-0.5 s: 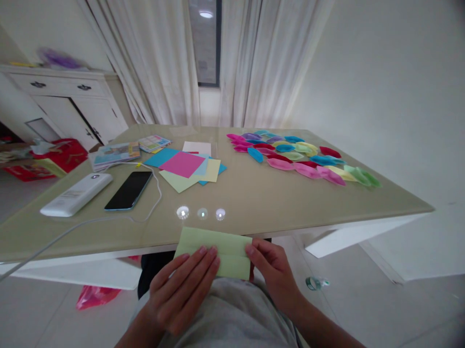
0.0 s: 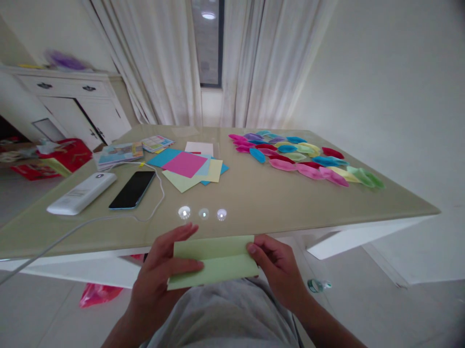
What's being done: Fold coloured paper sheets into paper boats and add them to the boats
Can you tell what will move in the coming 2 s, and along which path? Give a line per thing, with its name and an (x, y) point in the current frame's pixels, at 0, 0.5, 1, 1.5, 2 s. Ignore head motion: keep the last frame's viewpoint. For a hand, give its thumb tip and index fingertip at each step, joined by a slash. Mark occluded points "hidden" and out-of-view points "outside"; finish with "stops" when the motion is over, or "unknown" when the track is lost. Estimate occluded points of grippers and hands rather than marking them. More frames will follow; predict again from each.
light green folded paper sheet: (214, 261) (216, 255) (219, 266) (225, 271) (227, 271)
left hand: (197, 272)/(200, 268) (201, 261)/(196, 238) (214, 269)/(214, 275) (222, 271)/(230, 267) (231, 273)/(243, 287)
right hand: (248, 244)/(248, 258) (242, 249)/(242, 249) (231, 255)/(227, 254) (222, 259)/(219, 257) (216, 280)/(201, 266)

